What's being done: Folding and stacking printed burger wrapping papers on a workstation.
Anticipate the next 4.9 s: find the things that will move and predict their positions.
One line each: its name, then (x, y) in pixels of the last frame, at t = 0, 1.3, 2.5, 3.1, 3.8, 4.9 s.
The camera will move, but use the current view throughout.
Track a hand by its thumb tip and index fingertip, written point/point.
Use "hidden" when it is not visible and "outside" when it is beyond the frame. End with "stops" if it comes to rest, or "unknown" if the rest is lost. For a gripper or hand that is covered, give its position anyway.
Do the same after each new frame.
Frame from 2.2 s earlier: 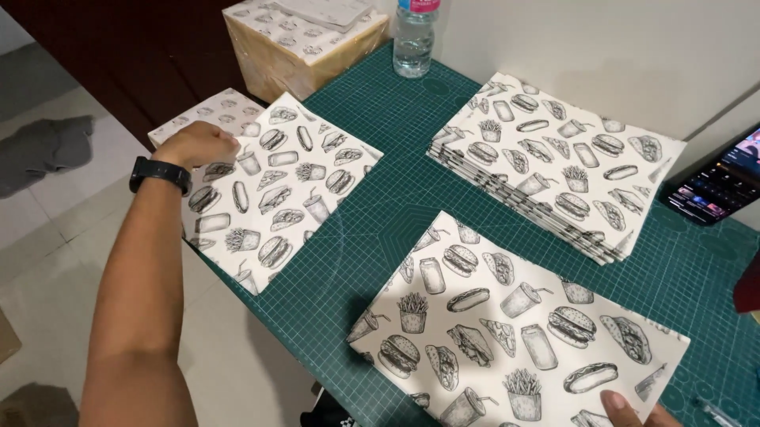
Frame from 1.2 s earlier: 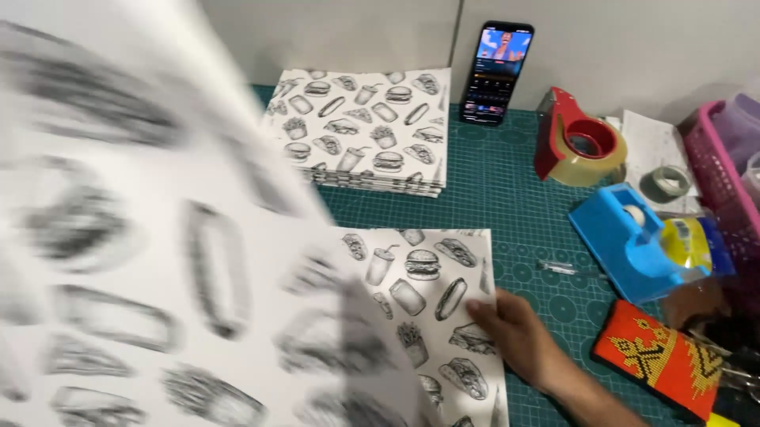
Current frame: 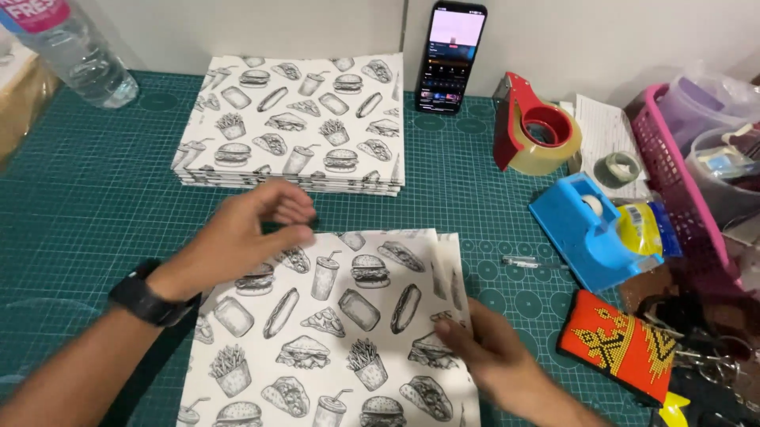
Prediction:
bundle of printed burger wrapping papers: (323, 338) (384, 285) (391, 259) (383, 269) (410, 290) (295, 89)
left hand: (308, 237)/(311, 209) (210, 315)/(213, 275) (216, 293)/(209, 282) (212, 299)/(217, 259) (208, 309)/(215, 287) (199, 55)/(178, 2)
right hand: (438, 327)/(416, 318) (545, 316)/(547, 247) (506, 279)/(530, 234) (504, 273)/(532, 209) (530, 293)/(557, 260) (351, 75)/(357, 56)

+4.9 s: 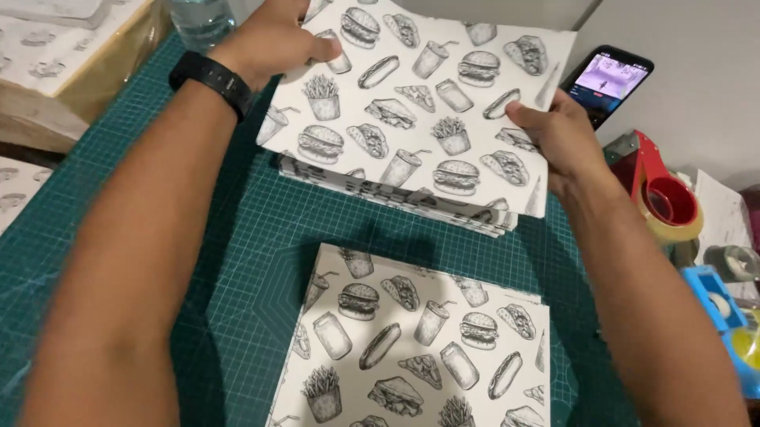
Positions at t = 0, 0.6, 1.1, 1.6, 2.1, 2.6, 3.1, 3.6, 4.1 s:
bundle of printed burger wrapping papers: (418, 101) (415, 126) (408, 125) (405, 125) (400, 120) (399, 125) stops
left hand: (340, 47)/outside (314, 169)/(309, 141) (321, 172)/(321, 167) (328, 164)/(326, 165) (319, 159)/(322, 151) (381, 237)/(372, 227) (519, 323)/(530, 299) (498, 311)/(510, 314) (500, 298)/(507, 315)
right hand: (505, 111)/(510, 88) (485, 127)/(489, 112) (485, 122)/(491, 120) (469, 229)/(481, 198) (473, 221)/(489, 192) (556, 324)/(565, 305) (559, 332)/(560, 320) (573, 350)/(577, 344) (555, 348)/(582, 336)

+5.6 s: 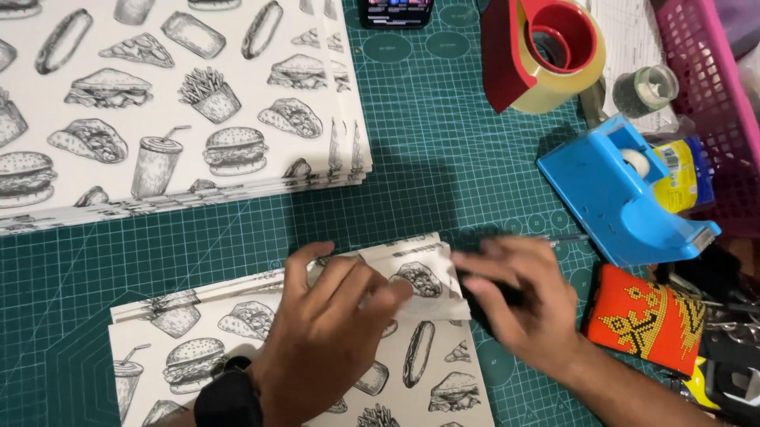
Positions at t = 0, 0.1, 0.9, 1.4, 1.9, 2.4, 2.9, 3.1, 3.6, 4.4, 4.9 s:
left hand: (383, 287)/(401, 290) (390, 287)/(394, 303) (378, 288)/(400, 296) (384, 287)/(402, 289) (381, 290)/(393, 305) (385, 293)/(394, 300) (384, 290)/(395, 300) (402, 295)/(394, 299) (371, 283)/(399, 290) (384, 290)/(388, 296) (376, 286)/(395, 298)
right hand: (469, 286)/(491, 258) (445, 287)/(472, 239) (466, 288)/(471, 261) (454, 281)/(471, 247) (448, 288)/(469, 246) (450, 284)/(468, 246) (452, 284)/(468, 247) (471, 295)/(476, 275) (464, 281)/(471, 256) (457, 294)/(478, 261) (470, 286)/(484, 255)

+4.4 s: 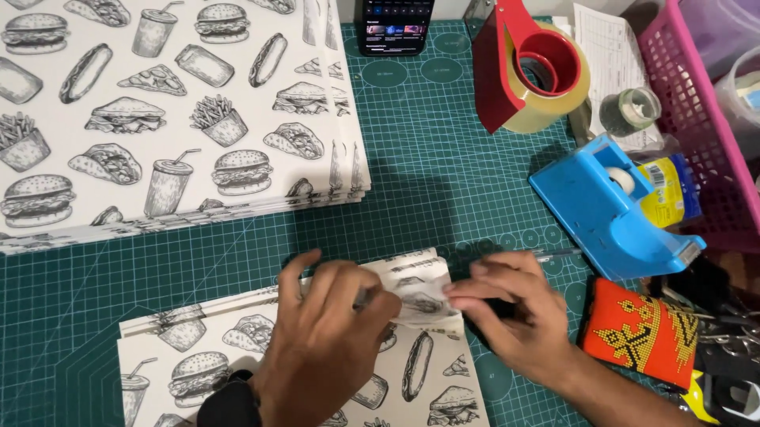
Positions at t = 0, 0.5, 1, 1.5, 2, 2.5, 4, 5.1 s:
left hand: (384, 302)/(388, 308) (376, 298)/(395, 310) (375, 306)/(397, 302) (397, 303)/(401, 328) (397, 309)/(396, 318) (377, 318)/(388, 317) (381, 303)/(389, 309) (393, 309)/(384, 312)
right hand: (454, 307)/(474, 274) (467, 298)/(480, 269) (449, 299)/(466, 251) (448, 295)/(459, 256) (440, 295)/(459, 253) (440, 302)/(458, 260) (460, 292)/(473, 265) (438, 298)/(455, 255)

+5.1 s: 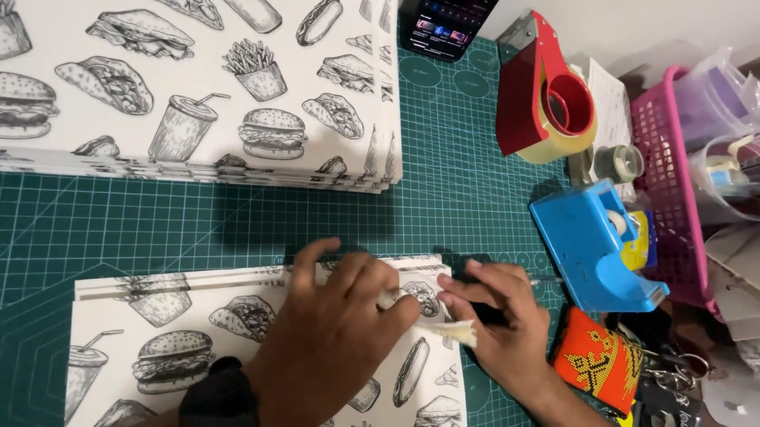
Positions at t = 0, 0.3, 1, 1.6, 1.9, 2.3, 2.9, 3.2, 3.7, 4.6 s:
left hand: (407, 311)/(398, 313) (404, 304)/(415, 305) (405, 305)/(396, 308) (408, 309)/(400, 301) (397, 305)/(393, 311) (393, 300)/(399, 310) (395, 308)/(404, 309) (397, 309)/(403, 311) (393, 306)/(403, 312) (401, 309)/(404, 305)
right hand: (442, 306)/(471, 266) (446, 303)/(477, 260) (451, 311)/(487, 276) (464, 305)/(492, 273) (449, 306)/(479, 273) (446, 307)/(477, 270) (463, 314)/(499, 277) (442, 305)/(476, 262) stops

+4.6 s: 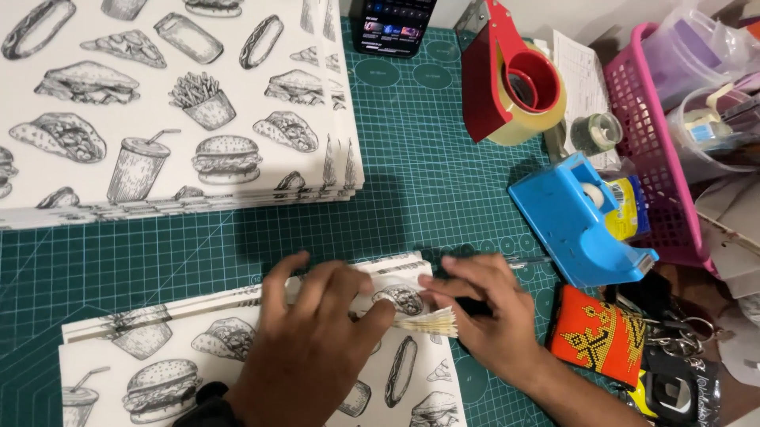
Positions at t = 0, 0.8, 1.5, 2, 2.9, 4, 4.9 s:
right hand: (429, 299)/(447, 255) (431, 299)/(447, 254) (433, 307)/(452, 270) (432, 304)/(450, 265) (435, 290)/(445, 255) (426, 302)/(443, 264) (453, 303)/(469, 276)

